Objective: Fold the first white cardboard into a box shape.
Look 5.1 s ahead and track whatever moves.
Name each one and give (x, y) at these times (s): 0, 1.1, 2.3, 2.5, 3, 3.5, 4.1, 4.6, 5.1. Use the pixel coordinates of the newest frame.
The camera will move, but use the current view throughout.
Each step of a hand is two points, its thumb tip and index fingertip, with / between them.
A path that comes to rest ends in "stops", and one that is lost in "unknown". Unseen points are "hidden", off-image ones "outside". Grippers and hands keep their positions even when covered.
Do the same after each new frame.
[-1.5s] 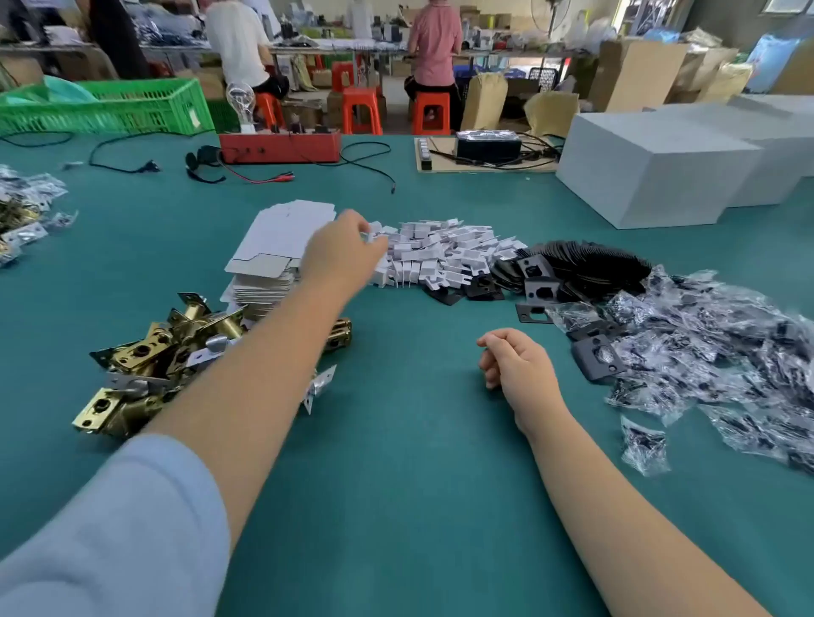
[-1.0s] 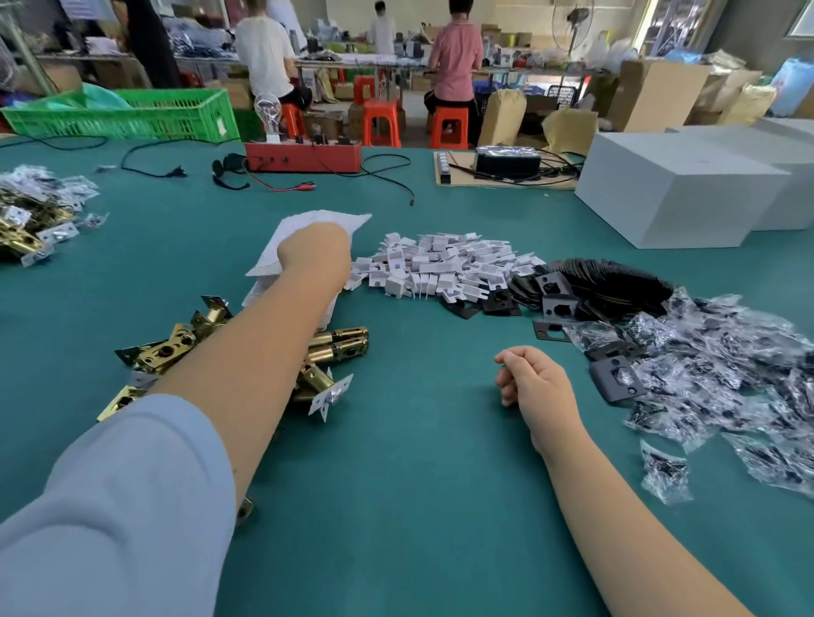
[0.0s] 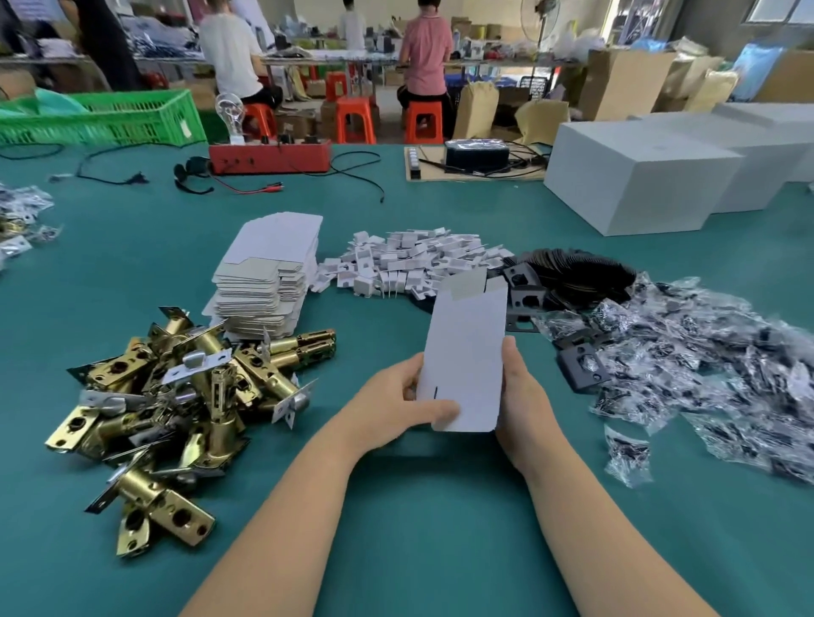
white cardboard box: (464, 352) (446, 350) (422, 370) (425, 372) (445, 396) (456, 399) (457, 410) (451, 432) (473, 450)
left hand: (458, 406)/(463, 360) (478, 413)/(404, 318) (437, 351)/(455, 360) (455, 367)/(433, 348) (431, 360)/(425, 391) (431, 352)/(417, 403) (435, 349)/(441, 317) (428, 353)/(442, 360) (424, 351)/(442, 362)
right hand: (499, 337)/(458, 344) (480, 345)/(486, 315) (452, 396)/(458, 335) (472, 401)/(438, 341) (477, 357)/(474, 361) (502, 353)/(494, 388) (466, 369)/(480, 318) (456, 372)/(459, 357) (462, 375)/(453, 376)

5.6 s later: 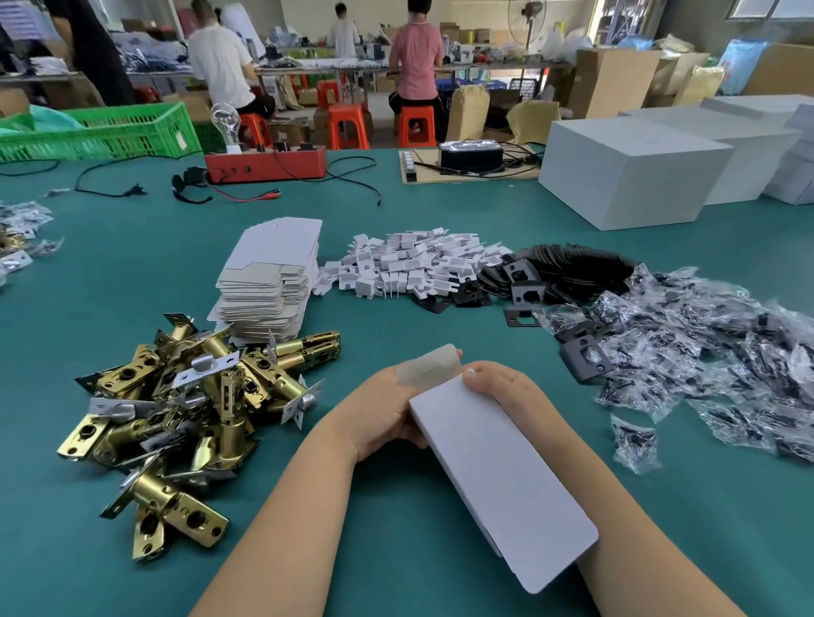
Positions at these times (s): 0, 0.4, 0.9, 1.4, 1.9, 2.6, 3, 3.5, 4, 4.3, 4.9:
white cardboard box: (496, 468) (486, 474) (448, 322) (472, 345) (478, 348) (476, 349) (466, 358) (468, 349) (473, 352) (453, 366) (445, 367)
left hand: (455, 383)/(471, 361) (442, 364)/(475, 368) (393, 333)/(382, 299) (396, 323)/(401, 309) (404, 327)/(410, 304) (402, 326)/(411, 300) (387, 329)/(402, 314) (408, 336)/(402, 324) (476, 391)/(460, 332) (442, 349)/(462, 331) (407, 334)/(424, 303)
right hand: (460, 375)/(453, 387) (454, 375)/(458, 353) (529, 331)/(494, 330) (495, 354)/(488, 337) (501, 357)/(491, 338) (495, 355)/(488, 340) (476, 361)/(476, 348) (477, 359)/(480, 344) (496, 358)/(498, 332) (488, 355)/(498, 307) (478, 357)/(493, 337)

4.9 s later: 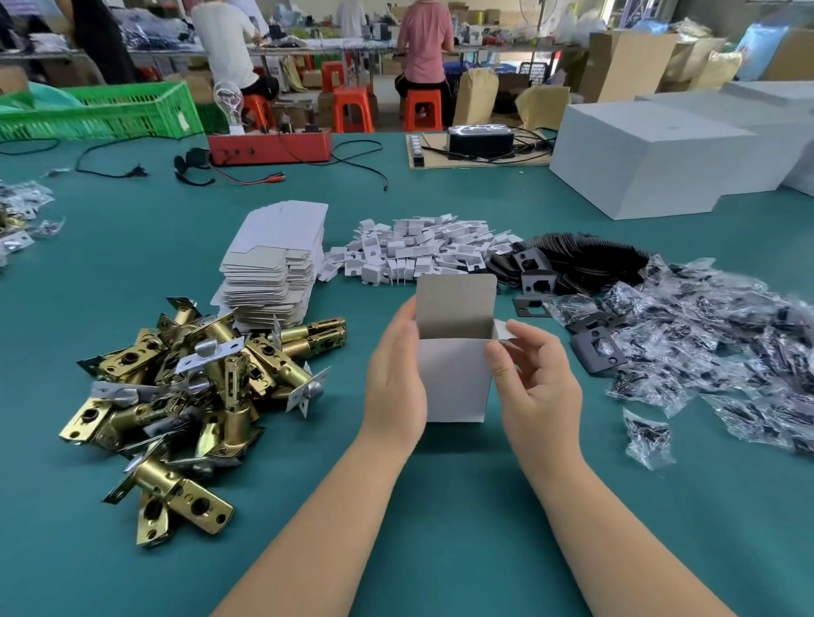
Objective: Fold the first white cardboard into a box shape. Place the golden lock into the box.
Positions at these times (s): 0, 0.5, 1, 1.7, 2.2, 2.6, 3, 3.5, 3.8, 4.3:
white cardboard box: (455, 356) (465, 364) (456, 361) (461, 375) (487, 369) (479, 372) (477, 373) (455, 361) (456, 380) (459, 378)
golden door latch: hidden hidden hidden hidden hidden hidden (361, 388) (410, 285) (430, 278) (461, 319)
left hand: (416, 322)/(434, 290) (421, 325)/(430, 290) (432, 325)/(429, 277) (433, 318)/(448, 322) (290, 325)/(283, 327) (284, 343)/(268, 347) (372, 340)/(359, 331) (433, 223)/(401, 155) (443, 211)/(420, 139) (486, 288)/(487, 238)
right hand: (490, 347)/(506, 327) (494, 350)/(503, 344) (485, 330)/(483, 282) (467, 342)/(468, 319) (510, 348)/(502, 337) (493, 348)/(488, 344) (490, 354)/(489, 335) (488, 353)/(483, 330) (469, 366)/(473, 329) (471, 360)/(464, 347)

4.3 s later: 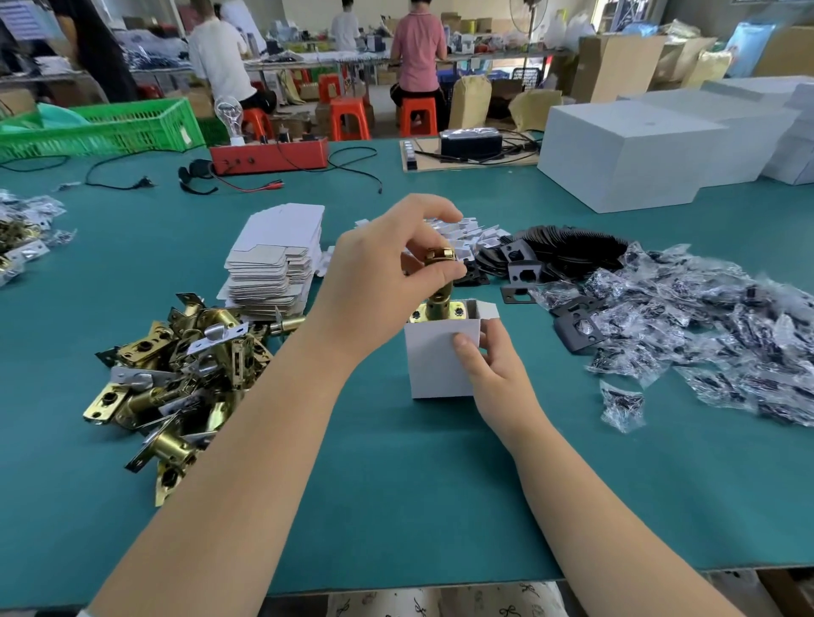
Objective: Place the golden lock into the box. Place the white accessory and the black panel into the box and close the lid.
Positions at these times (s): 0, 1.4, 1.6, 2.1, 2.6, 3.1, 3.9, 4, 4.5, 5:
small white plastic accessory: hidden hidden hidden (431, 290) (466, 302) hidden hidden hidden hidden hidden
black metal strike plate: (427, 288) (427, 288) (427, 288) (427, 288) (427, 288) (427, 288) (438, 297) (445, 297) (457, 272) (437, 308)
left hand: (461, 265)/(458, 219) (445, 342)/(430, 290) (441, 340)/(427, 291) (434, 344)/(422, 296) (437, 338)/(429, 290) (440, 344)/(432, 295) (434, 343)/(429, 300) (433, 344)/(425, 300) (436, 336)/(426, 290) (438, 342)/(424, 292)
right hand: (454, 336)/(448, 324) (415, 297)/(411, 276) (407, 296)/(412, 281) (444, 279)/(429, 279) (474, 277)/(461, 270) (455, 290)/(467, 297) (444, 297)/(453, 294) (453, 294)/(457, 296) (472, 261)/(460, 255) (450, 294)/(438, 288)

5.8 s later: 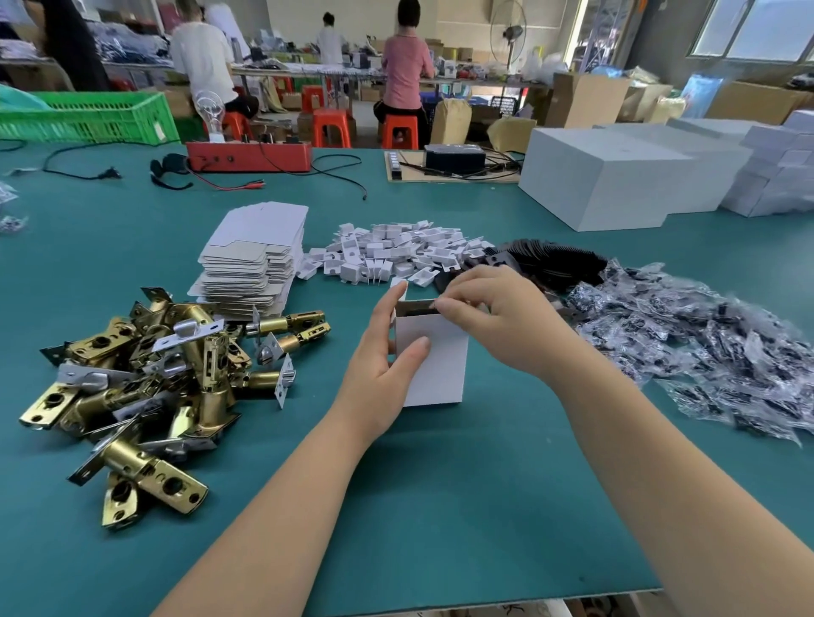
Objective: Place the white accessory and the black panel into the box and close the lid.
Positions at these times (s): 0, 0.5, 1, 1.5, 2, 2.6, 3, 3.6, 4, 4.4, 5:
small clear bag of screws: hidden (524, 306) (511, 285) (451, 295) hidden hidden hidden hidden hidden hidden hidden
left hand: (427, 338)/(413, 277) (428, 341)/(423, 288) (429, 339)/(420, 285) (432, 344)/(422, 289) (428, 344)/(418, 290) (428, 341)/(396, 293) (421, 344)/(399, 301) (409, 319)/(438, 300) (443, 337)/(442, 305) (429, 302)/(443, 295) (422, 336)/(431, 302)
right hand: (439, 300)/(430, 306) (520, 313)/(532, 291) (523, 272)/(514, 264) (459, 293)/(451, 289) (417, 306)/(442, 328) (463, 316)/(478, 287) (462, 334)/(464, 295) (461, 322)/(442, 303) (447, 337)/(443, 304) (439, 310)/(437, 299) (427, 353)/(449, 287)

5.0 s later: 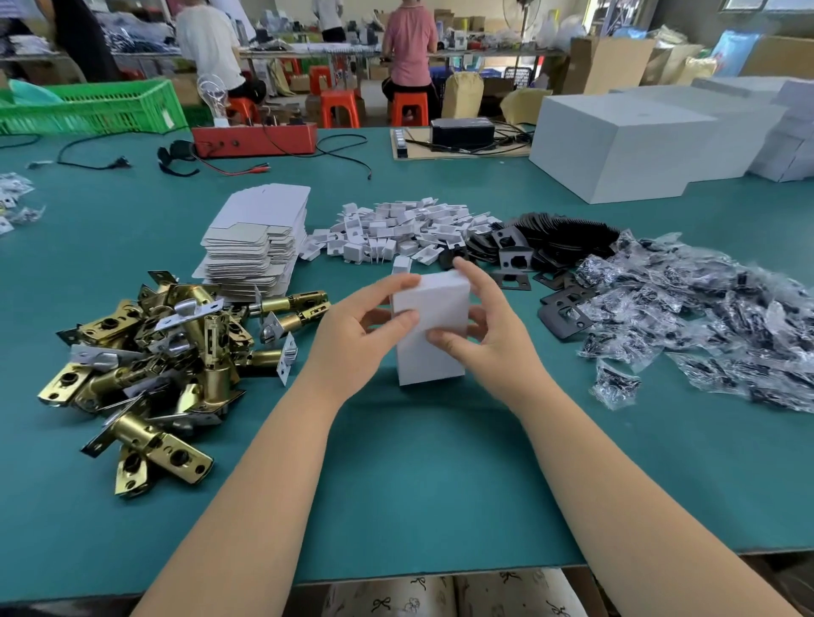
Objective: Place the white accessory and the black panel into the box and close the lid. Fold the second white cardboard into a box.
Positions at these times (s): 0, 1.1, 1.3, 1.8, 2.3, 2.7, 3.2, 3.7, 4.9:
white cardboard box: (431, 328) (408, 312) (409, 306) (409, 290) stops
flat white cardboard blank: (259, 212) (259, 212) (259, 212) (259, 212) (259, 212) (262, 209) (369, 229) (463, 321) (461, 326)
left hand: (419, 311)/(425, 276) (392, 329)/(375, 301) (385, 318)/(378, 306) (379, 297)/(374, 295) (253, 263)/(228, 226) (261, 261)/(266, 251) (319, 232)/(337, 222) (467, 358)/(425, 302) (427, 366)/(404, 293)
right hand: (425, 329)/(446, 261) (438, 335)/(436, 308) (433, 345)/(432, 313) (410, 352)/(428, 306) (431, 339)/(440, 298) (435, 340)/(441, 303) (465, 301)/(456, 292) (482, 313)/(462, 310) (468, 326)/(457, 326)

